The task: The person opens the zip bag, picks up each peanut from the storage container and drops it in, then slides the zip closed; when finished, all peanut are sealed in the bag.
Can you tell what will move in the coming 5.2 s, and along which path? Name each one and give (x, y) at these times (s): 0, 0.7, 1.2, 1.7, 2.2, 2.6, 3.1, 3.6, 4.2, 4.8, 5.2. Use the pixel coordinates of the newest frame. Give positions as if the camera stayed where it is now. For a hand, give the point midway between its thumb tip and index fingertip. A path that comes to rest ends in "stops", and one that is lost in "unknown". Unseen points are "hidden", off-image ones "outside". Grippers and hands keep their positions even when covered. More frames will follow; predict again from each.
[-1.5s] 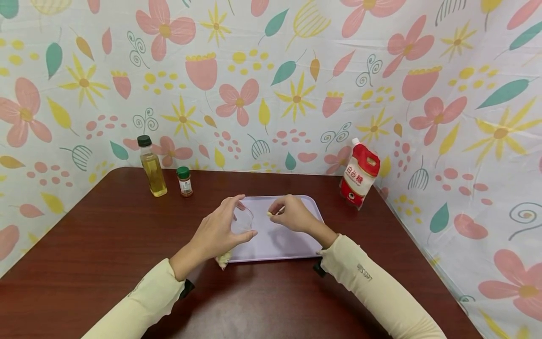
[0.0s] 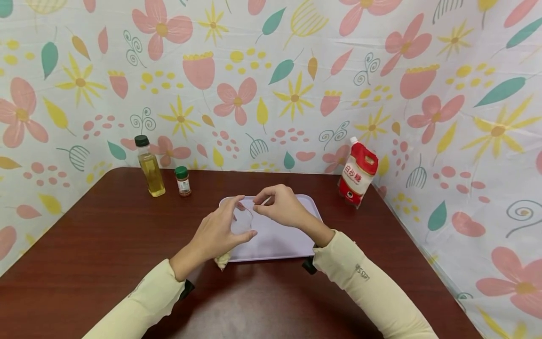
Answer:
peanut in shell: (276, 209) (276, 209) (276, 209) (276, 209) (277, 210) (275, 209) (275, 208) (269, 207) (257, 211) (252, 213) hidden
right hand: (263, 207) (280, 206) (286, 206) (286, 207) (287, 209) (285, 211) (285, 210) (278, 210) (268, 215) (262, 213) (277, 218)

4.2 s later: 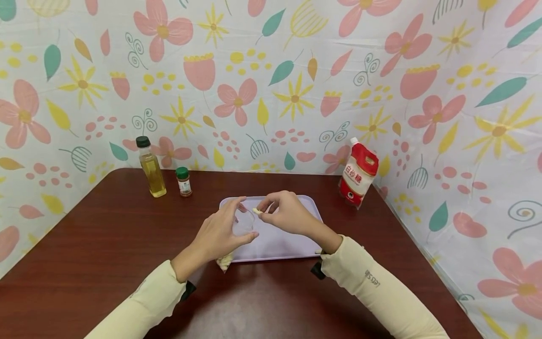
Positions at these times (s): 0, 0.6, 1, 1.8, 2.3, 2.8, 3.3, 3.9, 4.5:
peanut in shell: (318, 252) (318, 252) (318, 252) (318, 252) (318, 252) (319, 251) (318, 249) (313, 243) (287, 233)
right hand: (268, 215) (261, 213) (276, 218) (308, 232) (325, 244) (329, 249) (327, 249) (322, 245) (297, 236)

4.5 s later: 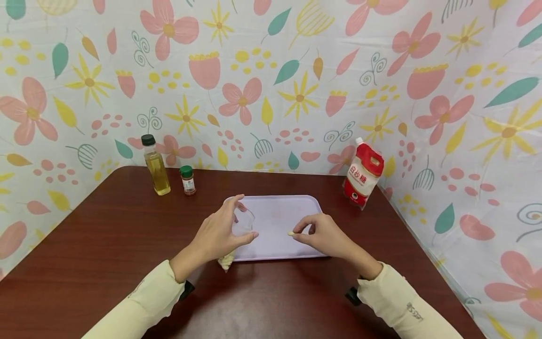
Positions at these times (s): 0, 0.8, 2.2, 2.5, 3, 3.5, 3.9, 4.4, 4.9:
clear zip bag with peanuts: (237, 235) (240, 235) (243, 234) (250, 234) (255, 232) (254, 232) (259, 239) (257, 236) (260, 233)
peanut in shell: (291, 234) (257, 215) hidden hidden hidden hidden hidden hidden hidden
right hand: (301, 237) (268, 220) (266, 229) (272, 222) (283, 216) (276, 213) (264, 221) (268, 219) (279, 214)

